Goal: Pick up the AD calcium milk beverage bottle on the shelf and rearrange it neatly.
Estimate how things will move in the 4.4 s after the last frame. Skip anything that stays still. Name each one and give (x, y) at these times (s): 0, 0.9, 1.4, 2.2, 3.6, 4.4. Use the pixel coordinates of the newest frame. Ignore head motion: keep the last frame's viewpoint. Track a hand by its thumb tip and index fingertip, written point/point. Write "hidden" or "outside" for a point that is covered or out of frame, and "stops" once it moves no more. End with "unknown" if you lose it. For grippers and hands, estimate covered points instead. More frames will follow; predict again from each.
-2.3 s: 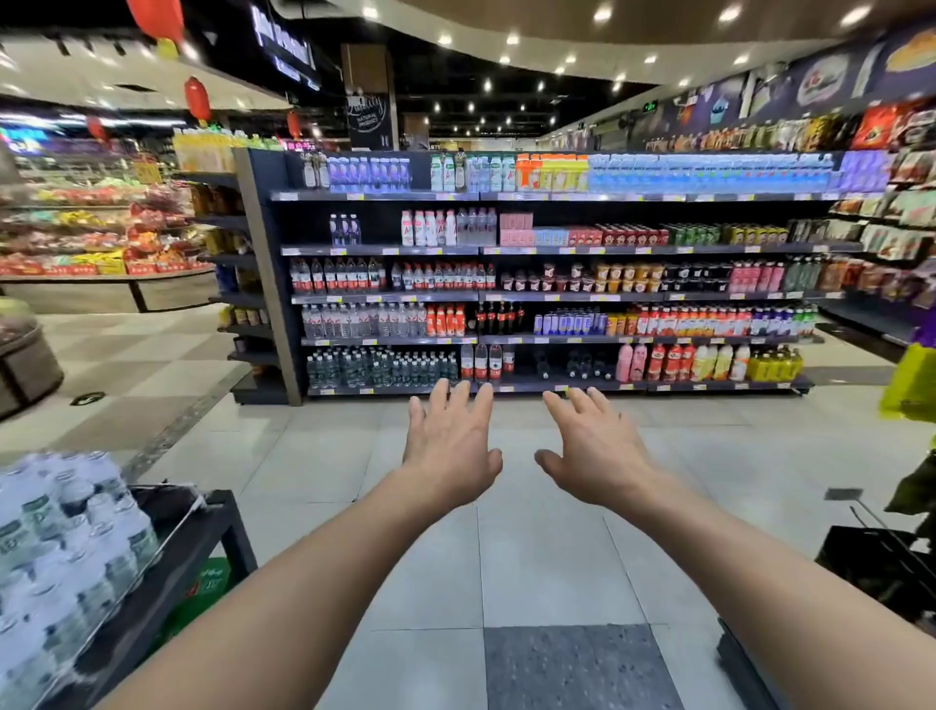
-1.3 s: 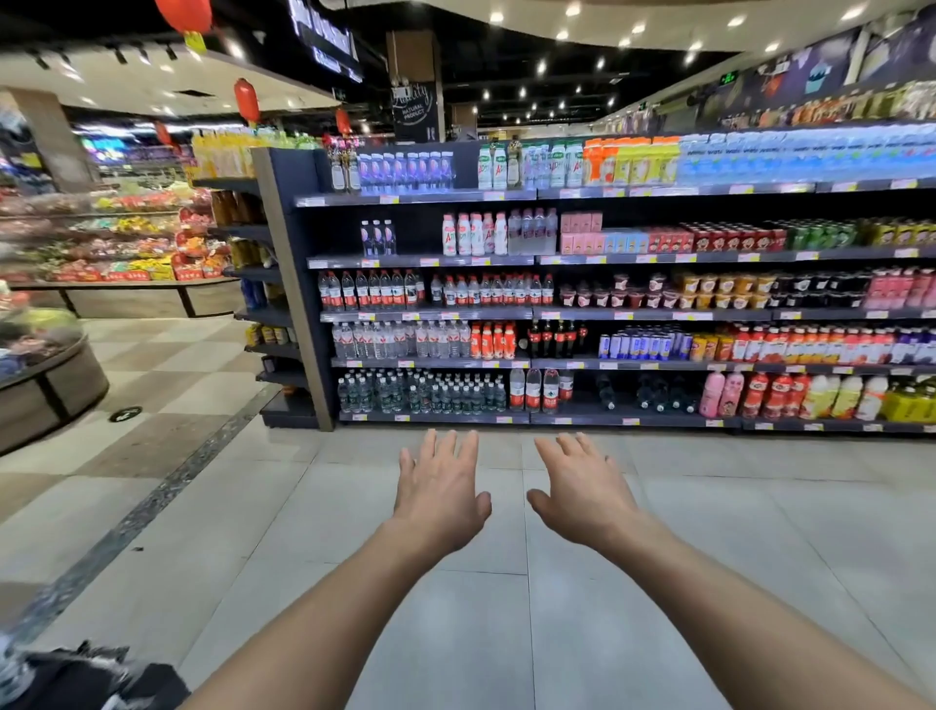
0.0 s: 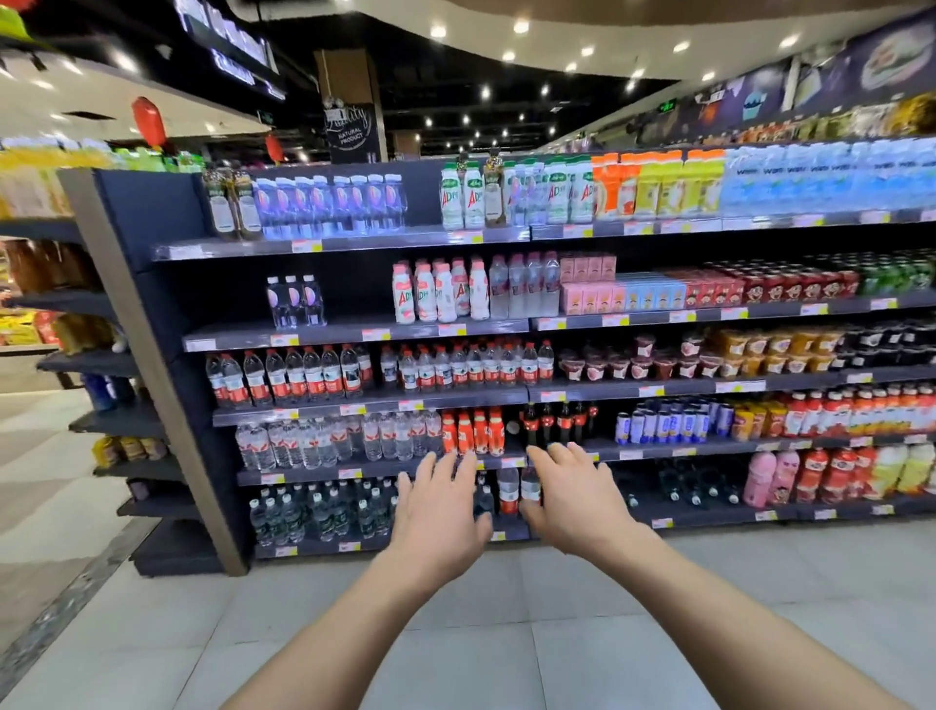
left hand: (489, 506)/(470, 445) (476, 351)/(468, 321) (495, 316)/(488, 292) (510, 260)/(502, 238) (484, 264)/(479, 253) (488, 267)/(479, 256)
right hand: (520, 496)/(531, 446) (488, 350)/(498, 326) (504, 313)/(512, 295) (516, 261)/(520, 242) (488, 264)/(495, 245) (494, 267)/(501, 249)

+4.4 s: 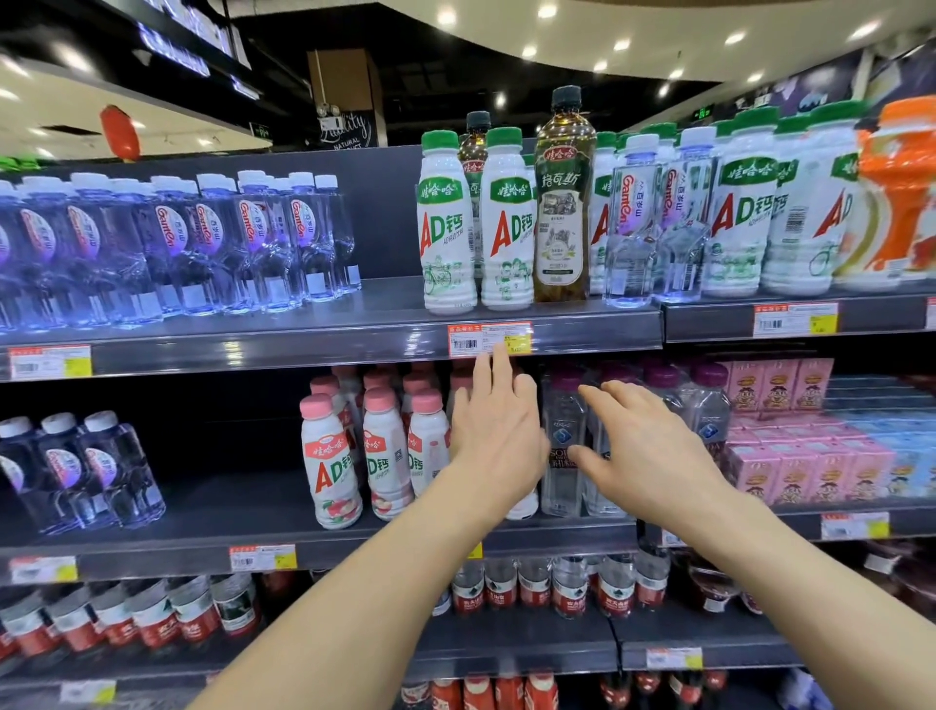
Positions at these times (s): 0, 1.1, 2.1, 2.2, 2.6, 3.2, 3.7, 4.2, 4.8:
green-capped AD calcium milk bottle: (506, 221) (506, 221) (506, 221) (506, 221) (506, 221) (506, 221) (505, 224) (503, 223) (524, 193)
left hand: (545, 424)/(518, 388) (543, 425)/(517, 390) (540, 426)/(517, 401) (538, 427)/(517, 402) (538, 429)/(516, 404) (534, 432)/(512, 405) (533, 432)/(513, 406) (533, 434)/(514, 403) (550, 396)/(514, 366)
right hand: (569, 437)/(583, 375) (573, 428)/(587, 367) (606, 193)/(621, 178) (595, 175)/(605, 157) (490, 158)/(508, 84) (497, 176)/(505, 137) (472, 167)/(507, 152) (484, 216)/(511, 182) (495, 175)/(519, 160)

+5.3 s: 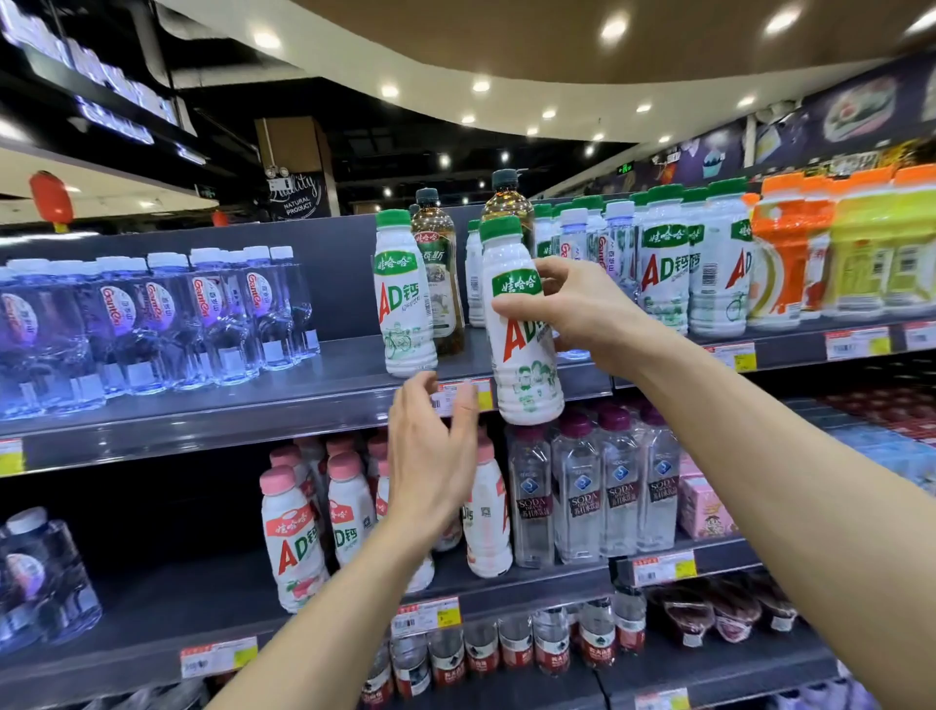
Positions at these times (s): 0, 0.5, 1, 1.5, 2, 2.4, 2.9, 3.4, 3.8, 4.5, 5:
green-capped AD calcium milk bottle: (519, 322) (535, 307) (539, 314) (549, 310) (567, 371) (674, 397) (838, 427) (869, 403) (866, 384) (811, 248) (797, 243)
green-capped AD calcium milk bottle: (402, 296) (406, 294) (404, 294) (410, 260) (470, 356) (582, 399) (781, 419) (809, 398) (792, 396) (725, 392) (727, 387)
left hand: (467, 384)/(435, 370) (439, 349)/(383, 327) (443, 340)/(393, 323) (450, 319)/(400, 290) (508, 413)/(464, 376) (614, 453)/(566, 412) (804, 464)/(735, 422) (830, 448)/(768, 416) (810, 443)/(756, 413) (744, 438)/(697, 413) (742, 431)/(696, 402)
right hand: (497, 304)/(505, 285) (518, 283)/(521, 270) (522, 290)/(527, 276) (532, 285)/(535, 274) (551, 342)/(558, 321) (655, 368)/(654, 345) (810, 398)/(807, 369) (846, 378)/(841, 351) (845, 360)/(839, 334) (771, 232)/(774, 218) (762, 226)/(760, 216)

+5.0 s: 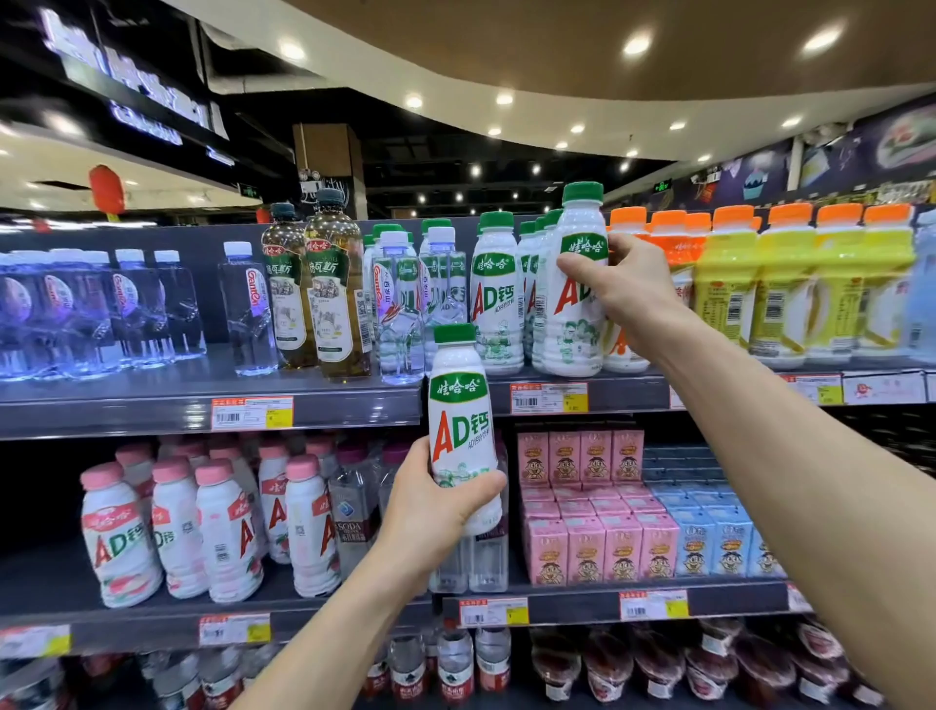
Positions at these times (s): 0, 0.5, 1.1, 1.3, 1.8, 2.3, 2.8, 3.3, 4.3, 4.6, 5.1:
green-capped AD calcium milk bottle: (576, 283) (572, 285) (535, 337) (519, 356) (534, 337) (672, 284) (699, 294) (630, 291) (622, 279) (613, 280) (598, 285)
green-capped AD calcium milk bottle: (464, 430) (462, 430) (454, 427) (454, 431) (448, 430) (456, 436) (468, 442) (466, 443) (453, 449) (448, 453) (431, 438)
left hand: (502, 478)/(471, 442) (501, 477)/(471, 444) (493, 469)/(460, 440) (491, 475)/(459, 443) (485, 476)/(452, 442) (491, 490)/(462, 452) (503, 491)/(476, 455) (505, 494)/(474, 455) (490, 499)/(459, 461) (483, 499)/(451, 464) (466, 483)/(442, 448)
right hand: (558, 261)/(573, 251) (553, 263)/(566, 253) (524, 310)/(537, 292) (515, 329)/(527, 316) (530, 310)/(540, 291) (666, 256)/(677, 242) (689, 268)/(703, 257) (616, 268)/(626, 257) (615, 256)/(632, 243) (606, 256)/(626, 243) (596, 258)/(618, 238)

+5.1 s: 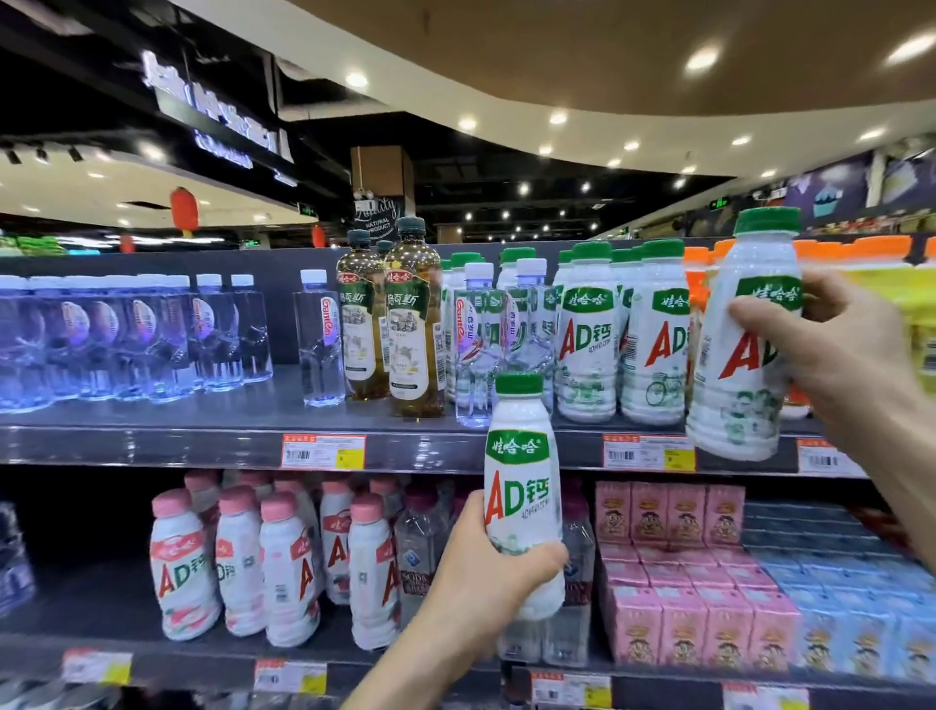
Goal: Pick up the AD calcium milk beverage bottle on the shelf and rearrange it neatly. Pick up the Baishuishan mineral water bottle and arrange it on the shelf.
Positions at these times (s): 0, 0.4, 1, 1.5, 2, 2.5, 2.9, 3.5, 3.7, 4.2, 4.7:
green-capped AD calcium milk bottle: (749, 337) (583, 426) (377, 353) (325, 313) (349, 333) stops
green-capped AD calcium milk bottle: (522, 498) (454, 475) (283, 419) (261, 412) (277, 415) (298, 416) (342, 429) (387, 445) (402, 446) (434, 372) (547, 321)
clear Ganten mineral water bottle: (528, 332) (528, 332) (528, 332) (528, 332) (528, 332) (528, 332) (528, 332) (529, 345) (531, 343) (575, 288) (742, 455)
left hand: (569, 560)/(532, 509) (487, 531)/(462, 477) (315, 448)/(302, 423) (301, 437)/(284, 422) (314, 438)/(299, 420) (332, 436)/(334, 420) (373, 500)/(369, 453) (406, 528)/(402, 470) (421, 532)/(411, 473) (477, 446)/(434, 395) (575, 382)/(521, 334)
right hand: (730, 299)/(754, 276) (561, 384)/(579, 361) (354, 319)/(383, 302) (296, 279)/(328, 278) (329, 311)/(368, 289) (376, 290)/(386, 267) (567, 224)/(582, 203) (507, 265)/(536, 251) (517, 268)/(539, 274) (585, 189)/(592, 193) (727, 339)/(728, 334)

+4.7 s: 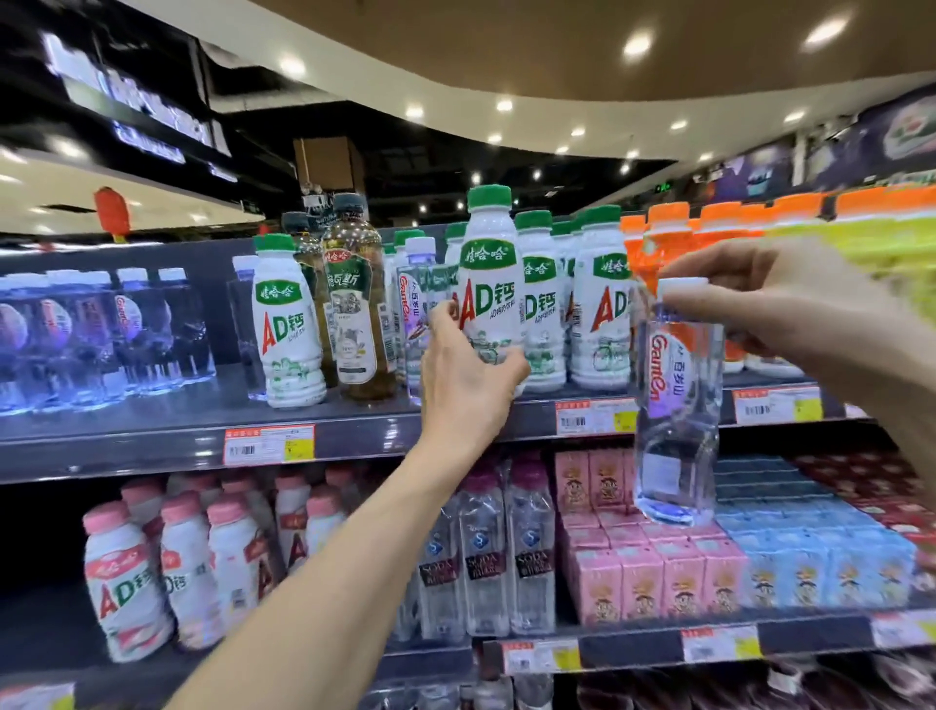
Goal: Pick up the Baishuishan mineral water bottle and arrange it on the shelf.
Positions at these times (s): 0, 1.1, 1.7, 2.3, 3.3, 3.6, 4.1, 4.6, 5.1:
green-capped AD calcium milk bottle: (491, 291) (481, 305) stops
clear Ganten mineral water bottle: (679, 403) (649, 399) (565, 345) (517, 350) (418, 458) (394, 497) (381, 527) (321, 544) (155, 559)
left hand: (521, 349)/(466, 306) (510, 348)/(469, 322) (498, 365)/(468, 335) (553, 453)/(513, 394) (433, 575)/(412, 502) (407, 623)/(395, 532) (398, 648)/(383, 574) (339, 666)/(324, 604) (180, 684)/(139, 629)
right hand: (658, 291)/(659, 286) (630, 289)/(621, 289) (550, 238)/(554, 244) (506, 242)/(513, 246) (402, 500)/(423, 446) (383, 537)/(403, 483) (370, 586)/(375, 521) (303, 611)/(297, 550) (120, 655)/(132, 566)

